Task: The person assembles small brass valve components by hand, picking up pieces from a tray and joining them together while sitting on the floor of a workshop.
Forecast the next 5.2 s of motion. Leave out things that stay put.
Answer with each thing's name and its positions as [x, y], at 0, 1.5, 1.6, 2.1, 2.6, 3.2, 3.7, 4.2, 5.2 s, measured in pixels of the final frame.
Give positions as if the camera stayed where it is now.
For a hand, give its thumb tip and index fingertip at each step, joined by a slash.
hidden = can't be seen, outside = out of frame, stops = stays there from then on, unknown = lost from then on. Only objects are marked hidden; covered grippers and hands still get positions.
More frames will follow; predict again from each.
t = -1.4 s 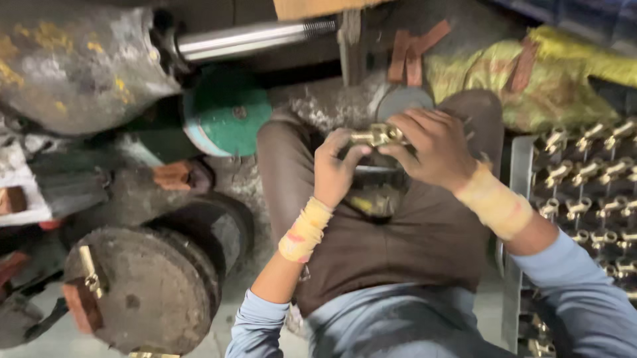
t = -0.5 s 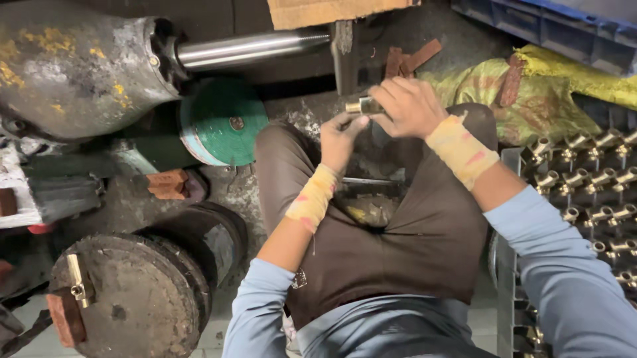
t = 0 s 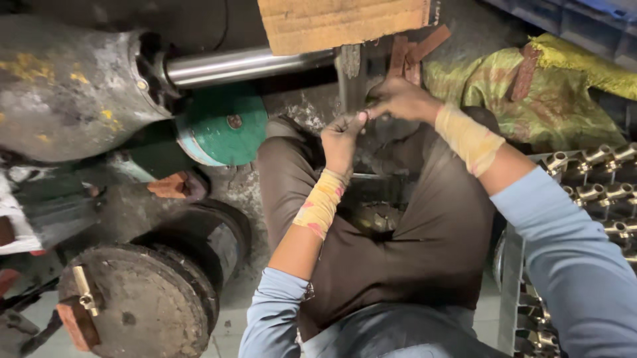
brass valve body: hidden [545, 303] [545, 303] [574, 304] [496, 232] [380, 110] [389, 94] [424, 233] [383, 97]
left hand: [362, 117]/[364, 124] [316, 186]/[314, 173] [312, 184]/[304, 173] [403, 215]/[405, 206] [453, 233]/[461, 214] [378, 120]/[377, 116] [374, 110]/[381, 117] [402, 241]/[409, 208] [385, 108]/[383, 106]
right hand: [368, 113]/[372, 110] [611, 258]/[629, 258] [610, 282]/[619, 286] [548, 299]/[578, 301] [483, 243]/[509, 223] [391, 114]/[394, 99] [380, 108]/[400, 106] [424, 250]/[423, 218] [393, 107]/[397, 82]

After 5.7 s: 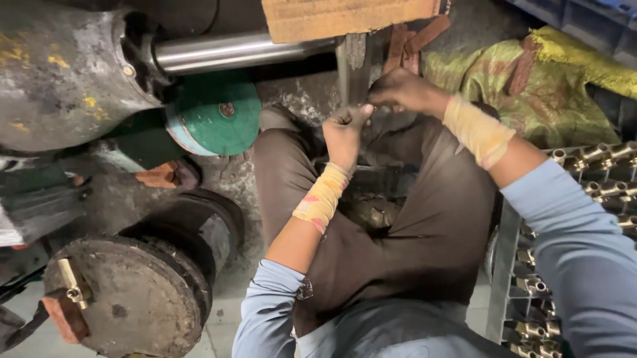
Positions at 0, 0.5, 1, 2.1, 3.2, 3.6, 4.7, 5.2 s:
brass valve body: [370, 103] [425, 217] [563, 297] [545, 297] stops
brass valve body: hidden hidden [609, 326] outside [368, 109] [378, 106] [379, 140] [370, 106]
left hand: [368, 113]/[365, 126] [435, 234]/[433, 211] [459, 252]/[458, 237] [387, 186]/[385, 178] [365, 121]/[370, 123] [367, 117]/[374, 123] [384, 159]/[381, 150] [369, 119]/[371, 119]
right hand: [369, 99]/[373, 108] [445, 234]/[421, 219] [547, 302]/[576, 294] outside [372, 120]/[377, 98] [367, 112]/[375, 109] [396, 155]/[396, 129] [376, 120]/[383, 100]

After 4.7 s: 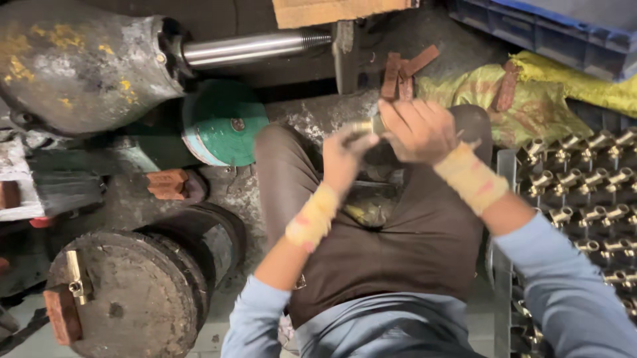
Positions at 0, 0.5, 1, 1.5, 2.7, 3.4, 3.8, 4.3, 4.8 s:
brass valve body: [370, 126] [362, 95] [357, 103] [436, 205] outside stops
brass valve body: hidden hidden hidden hidden [551, 260] [424, 168] [367, 105] [364, 102] [385, 161]
left hand: [375, 140]/[372, 133] [361, 108]/[364, 109] [357, 109]/[360, 114] [424, 211]/[420, 190] [411, 161]/[407, 154] [407, 181]/[409, 168] [369, 116]/[370, 111] [360, 110]/[365, 115] [370, 175]/[372, 155]
right hand: [384, 129]/[383, 102] [367, 104]/[373, 87] [362, 97]/[362, 110] [424, 220]/[438, 187] [550, 272]/[569, 263] [433, 186]/[446, 163] [381, 110]/[376, 92] [368, 108]/[387, 99] [387, 179]/[395, 147]

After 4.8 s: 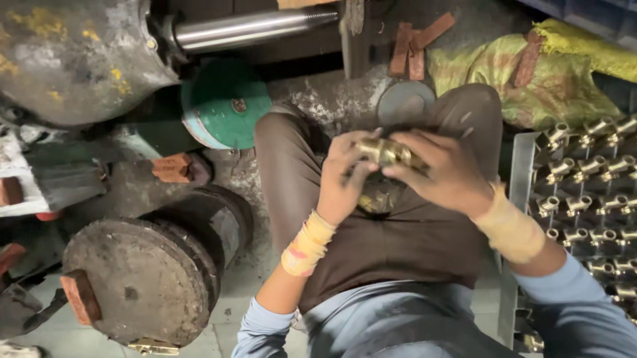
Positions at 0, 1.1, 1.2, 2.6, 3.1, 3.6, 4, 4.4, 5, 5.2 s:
brass valve body: [386, 153] [373, 89] [374, 90] outside [567, 282] stops
brass valve body: hidden hidden hidden hidden [594, 279] outside [406, 142] [377, 92] [376, 120] [397, 169]
left hand: [371, 168]/[372, 148] [374, 102]/[371, 116] [373, 102]/[373, 117] [523, 234]/[509, 210] [428, 184]/[417, 177] [434, 195]/[434, 187] [400, 154]/[398, 144] [376, 104]/[378, 105] [375, 131]/[372, 134] [395, 181]/[388, 155]
right hand: [388, 173]/[396, 139] [379, 99]/[385, 78] [378, 98]/[388, 83] [616, 311]/outside [580, 287]/[608, 283] outside [420, 153]/[431, 130] [386, 96]/[388, 77] [385, 124]/[390, 129] [411, 173]/[398, 181]

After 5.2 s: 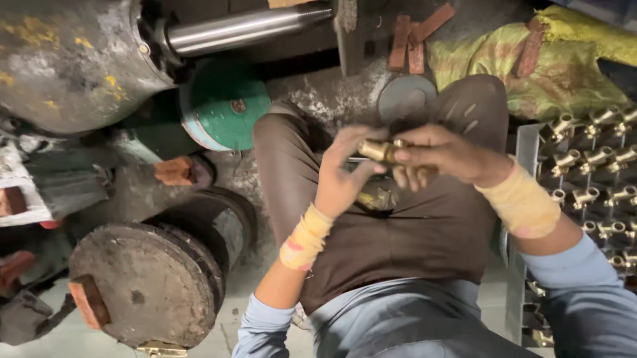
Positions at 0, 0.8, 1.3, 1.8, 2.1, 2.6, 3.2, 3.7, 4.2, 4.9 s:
brass valve body: [383, 151] [364, 82] [375, 110] [543, 217] [635, 276] [574, 258] hidden hidden hidden hidden
brass valve body: outside outside outside outside outside [609, 256] outside [385, 121] [360, 79] [393, 162]
left hand: [380, 162]/[372, 137] [359, 94]/[363, 96] [369, 120]/[366, 114] [486, 212]/[483, 193] [458, 180]/[448, 177] [408, 160]/[398, 160] [397, 169]/[395, 159] [381, 134]/[381, 123] [359, 93]/[361, 94] [377, 175]/[379, 152]
right hand: [396, 154]/[386, 163] [368, 91]/[375, 74] [385, 126]/[385, 134] [529, 228]/[569, 209] [620, 273]/outside [591, 260]/[616, 260] outside [396, 128]/[397, 106] [367, 86]/[370, 66] [396, 183]/[391, 152]

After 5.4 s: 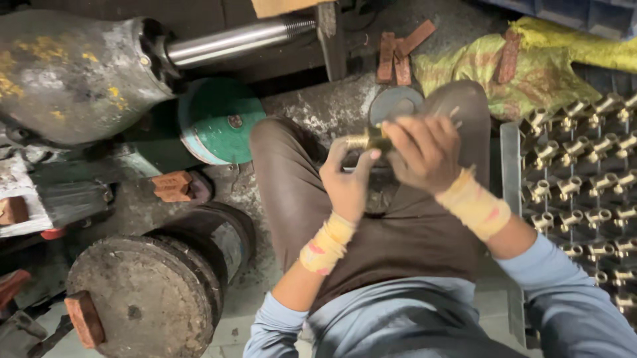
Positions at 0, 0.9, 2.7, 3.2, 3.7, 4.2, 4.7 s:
brass valve body: [368, 141] [364, 86] hidden hidden hidden hidden hidden
brass valve body: hidden hidden outside outside outside [458, 142] [419, 128]
left hand: [375, 154]/[366, 146] [354, 90]/[357, 97] [367, 95]/[360, 96] unknown
right hand: [384, 145]/[387, 125] [362, 79]/[362, 91] [630, 189]/outside [636, 183]/outside outside [471, 124]/[452, 128] [408, 112]/[406, 115]

